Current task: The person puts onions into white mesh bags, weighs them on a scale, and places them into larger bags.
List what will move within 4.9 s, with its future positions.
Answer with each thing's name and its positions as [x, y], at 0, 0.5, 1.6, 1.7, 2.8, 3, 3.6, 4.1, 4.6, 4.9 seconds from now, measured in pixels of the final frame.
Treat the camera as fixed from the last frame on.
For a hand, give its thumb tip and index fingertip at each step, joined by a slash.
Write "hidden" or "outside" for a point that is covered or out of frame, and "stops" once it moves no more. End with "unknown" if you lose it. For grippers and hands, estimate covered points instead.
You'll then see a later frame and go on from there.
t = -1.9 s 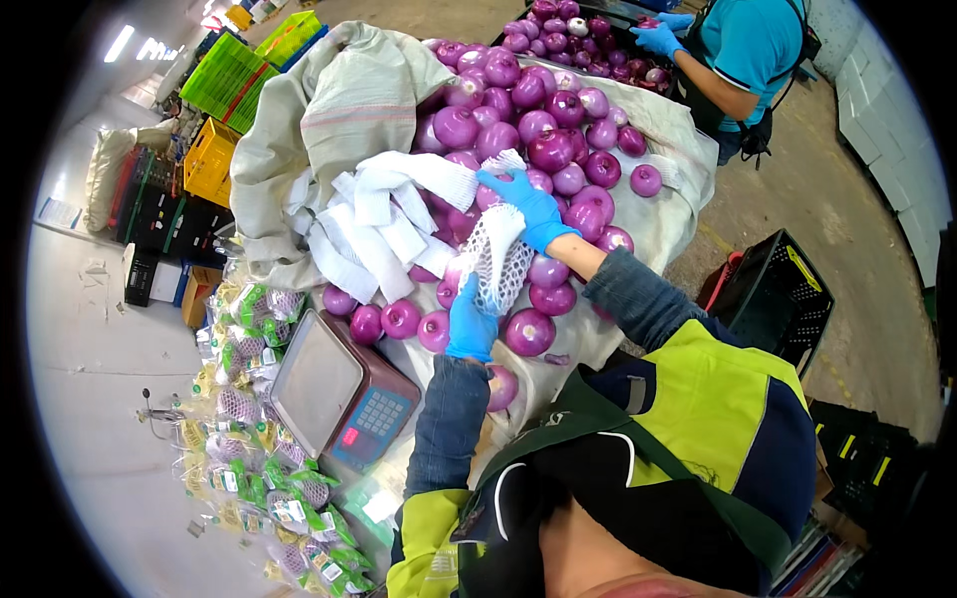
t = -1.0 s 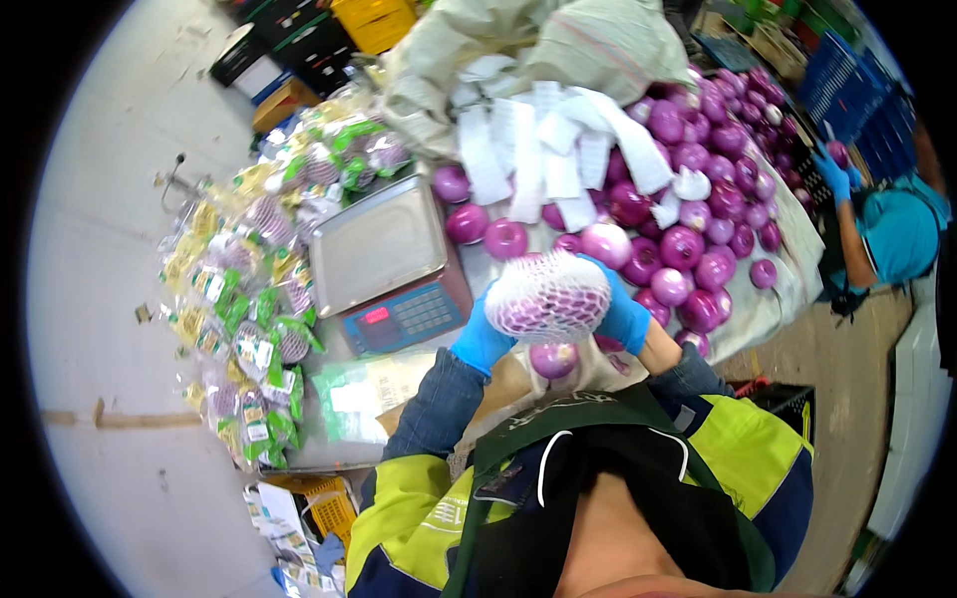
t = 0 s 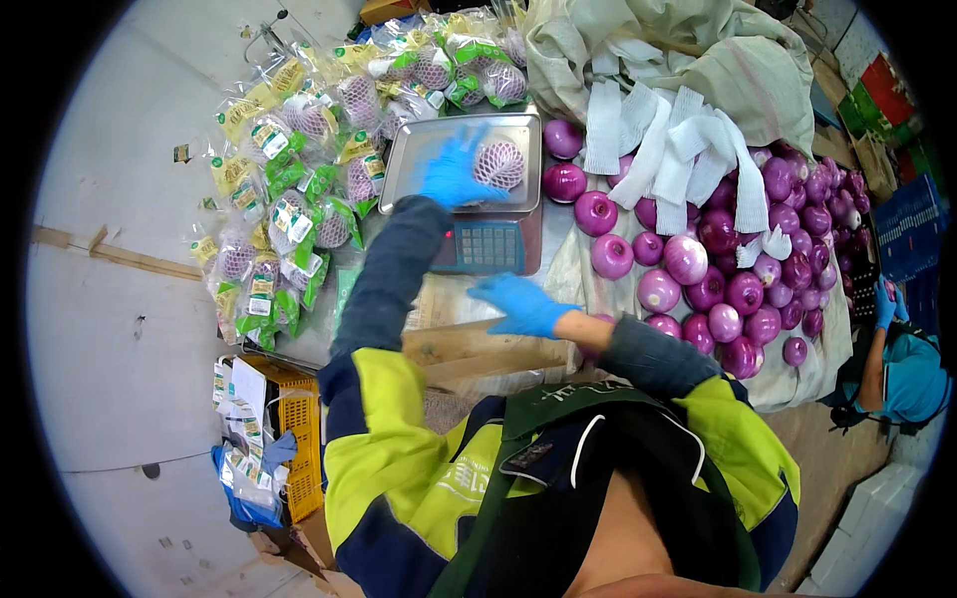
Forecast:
white foam mesh sleeve with onions: [490, 166] [445, 222] [511, 282] [521, 293] hidden hidden [363, 293] [294, 316] stops
white foam mesh sleeve with onions: hidden hidden hidden hidden hidden hidden [640, 146] [646, 155] [610, 281] [662, 365]
brown flexible sheet: [486, 353] [507, 330] [534, 313] [542, 319] [492, 364] [448, 353] [520, 302] [517, 353] stops
clear and green plastic bag: [393, 317] [393, 317] [412, 328] [414, 326] [415, 335] [407, 351] [340, 298] [253, 308] [294, 318] [294, 318]
left hand: [497, 183]/[482, 130] [420, 212]/[450, 201] [445, 333]/[438, 330] [449, 334]/[443, 335] [473, 381]/[492, 392] [424, 337]/[450, 350] [257, 303]/[265, 293] [297, 257]/[286, 266] [574, 239]/[558, 185] [640, 279]/[643, 270]
right hand: [489, 316]/[469, 290] [503, 296]/[497, 280] [514, 304]/[506, 261] [526, 321]/[514, 267] [566, 362]/[526, 317] [617, 275]/[537, 219] [640, 298]/[625, 282] [648, 142]/[624, 127] [605, 296]/[605, 263] [678, 333]/[680, 297]

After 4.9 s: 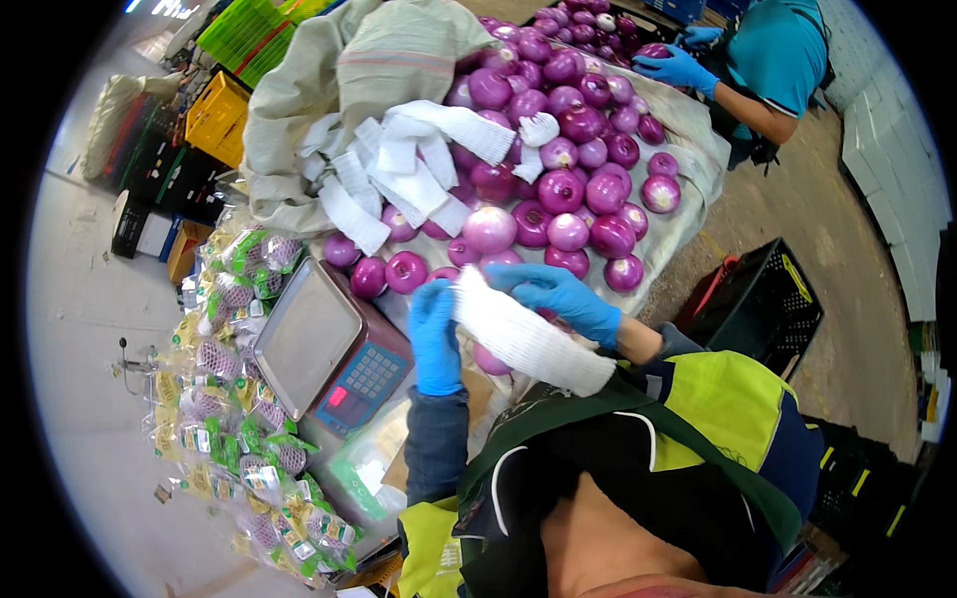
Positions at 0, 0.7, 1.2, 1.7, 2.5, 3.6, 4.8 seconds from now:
white foam mesh sleeve with onions: [526, 338] [557, 304] [643, 189] [607, 230] [520, 361] [395, 442] [442, 431]
brown flexible sheet: [476, 398] [476, 398] [476, 398] [476, 398] [476, 398] [364, 472] [415, 445]
left hand: [453, 296]/[449, 288] [521, 314]/[514, 305] [621, 199]/[635, 195] [574, 223]/[557, 180] [488, 349]/[498, 329] [426, 466]/[399, 470] [406, 446]/[401, 446]
right hand: [515, 300]/[493, 274] [598, 310]/[593, 290] [639, 161]/[638, 137] [635, 228]/[663, 196] [549, 337]/[529, 341] [404, 427]/[375, 415] [473, 420]/[415, 417]

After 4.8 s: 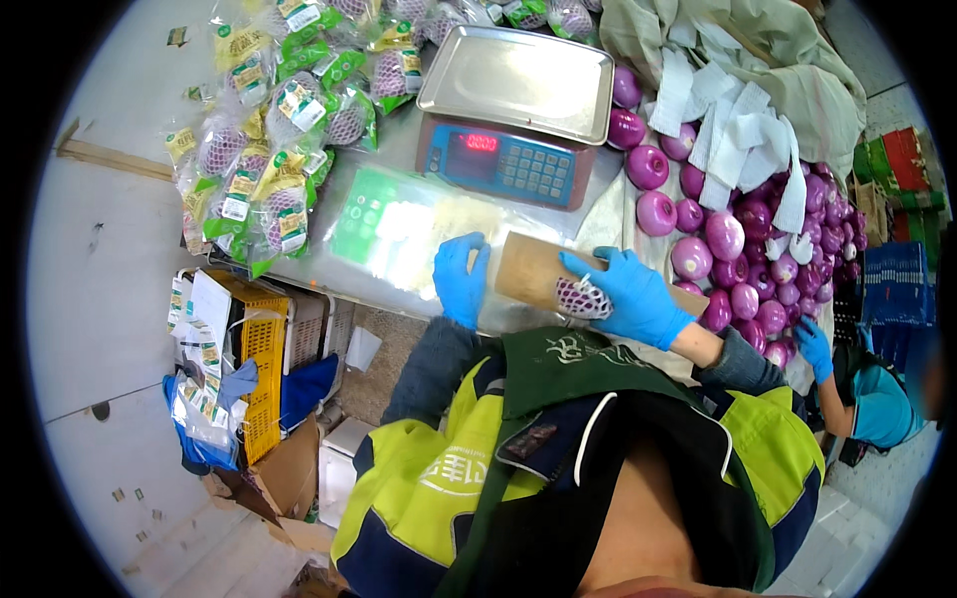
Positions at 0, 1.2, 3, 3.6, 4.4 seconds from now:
white foam mesh sleeve with onions: hidden hidden [765, 142] [703, 306] [739, 281]
brown flexible sheet: [561, 278] [635, 283] [550, 272] stops
clear and green plastic bag: [419, 239] [437, 257] [298, 220] stops
left hand: [484, 249]/[482, 245] [568, 290]/[551, 248] [575, 197]/[588, 148] [704, 254]/[709, 246] [733, 276]/[736, 271]
right hand: [587, 313]/[568, 255] [702, 278]/[663, 224] [771, 167]/[786, 137] [732, 296]/[739, 263] [754, 326]/[750, 309]

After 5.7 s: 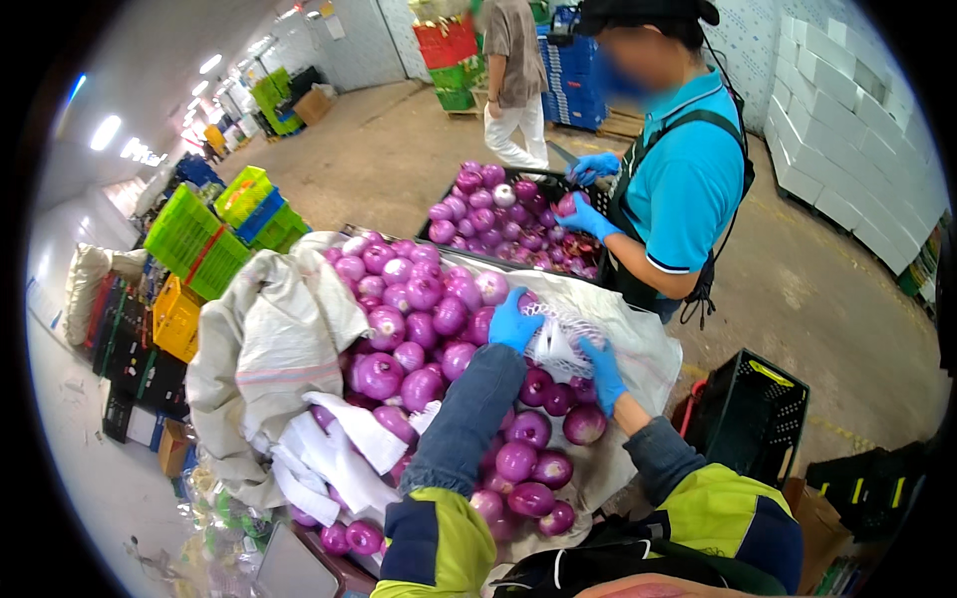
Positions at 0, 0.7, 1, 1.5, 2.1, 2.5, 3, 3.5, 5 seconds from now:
white foam mesh sleeve with onions: [559, 341] outside outside outside outside outside outside outside outside
left hand: [535, 314]/[529, 295] outside/[508, 594] outside outside outside outside outside outside outside
right hand: [585, 340]/[583, 329] [492, 590]/[474, 590] outside outside outside outside outside outside outside

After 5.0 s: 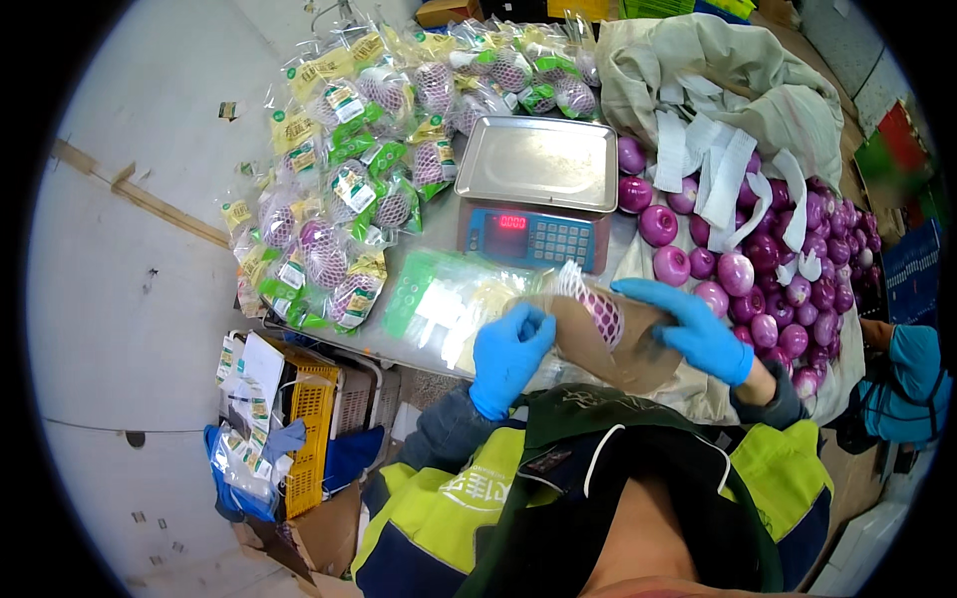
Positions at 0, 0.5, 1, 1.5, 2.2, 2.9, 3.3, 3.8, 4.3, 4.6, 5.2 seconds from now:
white foam mesh sleeve with onions: [592, 311] [479, 259] hidden hidden hidden hidden hidden hidden hidden hidden hidden
brown flexible sheet: [601, 338] [618, 163] [513, 292] stops
left hand: [550, 321]/[541, 324] [404, 202]/[412, 211] [343, 167]/[335, 169] [554, 297]/[556, 289] [651, 445]/[650, 443] [672, 456]/[676, 441] [552, 477]/[557, 457] [529, 491]/[534, 491] [520, 485]/[524, 472] [570, 408]/[575, 407] [703, 338]/[696, 346]
right hand: [664, 339]/[625, 289] [659, 190]/[608, 170] [675, 398]/[674, 385] [635, 496]/[629, 491] [632, 525]/[634, 528] [693, 510]/[689, 502] [698, 503]/[688, 500] [707, 503]/[700, 505] [710, 507]/[705, 505] [702, 511]/[698, 511] [663, 401]/[643, 400]

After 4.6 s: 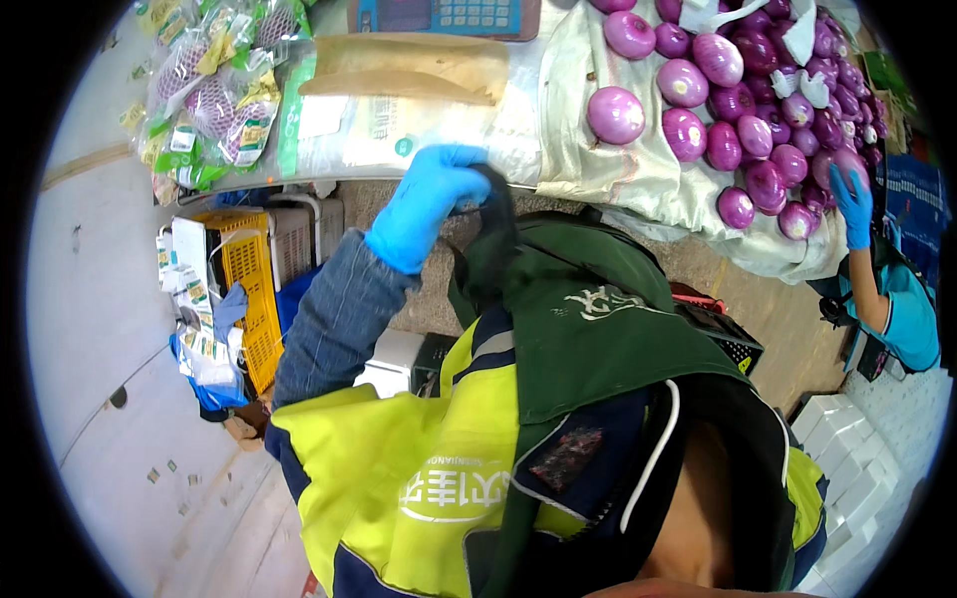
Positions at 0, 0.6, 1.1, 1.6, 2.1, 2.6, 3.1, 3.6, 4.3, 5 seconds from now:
left hand: [482, 190]/[488, 188] [677, 105]/[666, 115] [617, 219]/[607, 171] [582, 247]/[587, 218] [555, 242]/[563, 224] [589, 252]/[600, 229] [576, 185]/[584, 207] [567, 180]/[554, 207] [708, 210]/[689, 224] [694, 356]/[678, 344]
right hand: [673, 347]/[668, 346] [619, 185]/[590, 183] [691, 174]/[665, 189] [653, 166]/[621, 170] [627, 179]/[590, 187] [621, 160]/[586, 168] [595, 255]/[586, 240] [626, 298]/[628, 289] [630, 245]/[609, 240] [667, 352]/[662, 333]

